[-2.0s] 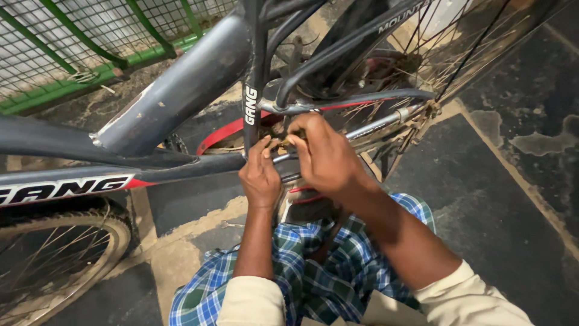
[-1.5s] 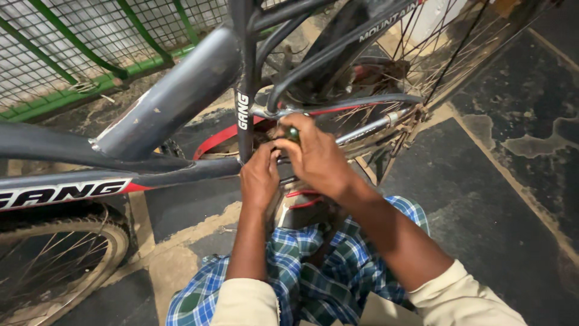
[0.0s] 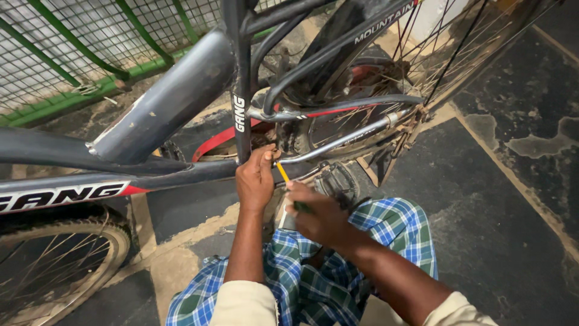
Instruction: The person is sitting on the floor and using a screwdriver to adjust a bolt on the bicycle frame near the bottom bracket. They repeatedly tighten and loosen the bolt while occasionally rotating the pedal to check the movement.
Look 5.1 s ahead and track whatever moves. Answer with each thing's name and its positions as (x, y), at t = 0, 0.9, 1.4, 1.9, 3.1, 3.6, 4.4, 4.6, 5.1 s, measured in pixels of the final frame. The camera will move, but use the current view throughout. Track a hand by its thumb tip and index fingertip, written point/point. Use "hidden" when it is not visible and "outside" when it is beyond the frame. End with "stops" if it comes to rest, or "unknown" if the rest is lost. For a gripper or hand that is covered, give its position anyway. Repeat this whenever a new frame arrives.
screwdriver with green handle and yellow shaft: (291, 188) (285, 143) (287, 148) (285, 166) (276, 136) (285, 137) (300, 157) (298, 157) (265, 151)
left hand: (267, 150)/(271, 145) (264, 149)/(269, 142) (269, 151)/(270, 143) (267, 149)/(271, 142) (266, 150)/(268, 147) (264, 150)/(271, 144) (265, 150)/(264, 135) (270, 152)/(271, 139) (264, 160)/(270, 157)
right hand: (293, 206)/(288, 202) (286, 153)/(289, 128) (285, 147)/(294, 128) (274, 169)/(287, 153) (270, 143)/(272, 119) (281, 144)/(286, 122) (297, 158)/(317, 147) (291, 159)/(308, 146) (260, 157)/(255, 135)

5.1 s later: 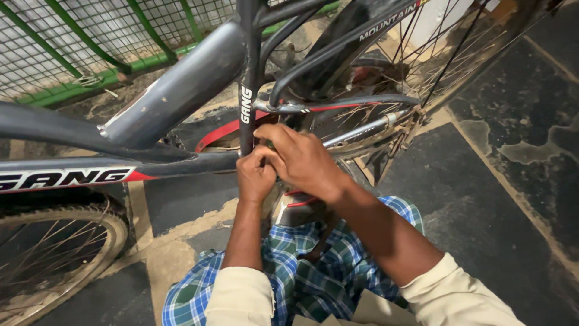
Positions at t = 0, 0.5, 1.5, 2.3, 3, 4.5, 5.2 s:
screwdriver with green handle and yellow shaft: (269, 145) (274, 131) (300, 176) (298, 175) (300, 176) (287, 151) (280, 163)
left hand: (267, 156)/(272, 153) (265, 150)/(269, 145) (292, 166)/(273, 146) (287, 163)/(275, 146) (286, 163)/(277, 145) (277, 154)/(276, 148) (281, 160)/(280, 146)
right hand: (264, 151)/(260, 129) (268, 137)/(275, 111) (303, 194)/(305, 193) (296, 183)/(303, 177) (296, 185)/(306, 178) (282, 158)/(284, 144) (273, 182)/(269, 170)

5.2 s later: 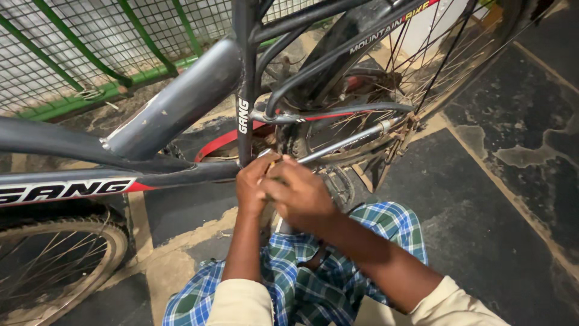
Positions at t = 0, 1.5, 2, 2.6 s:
right hand: (269, 193)/(265, 182) (267, 187)/(270, 167) (276, 188)/(271, 168) (278, 193)/(267, 181)

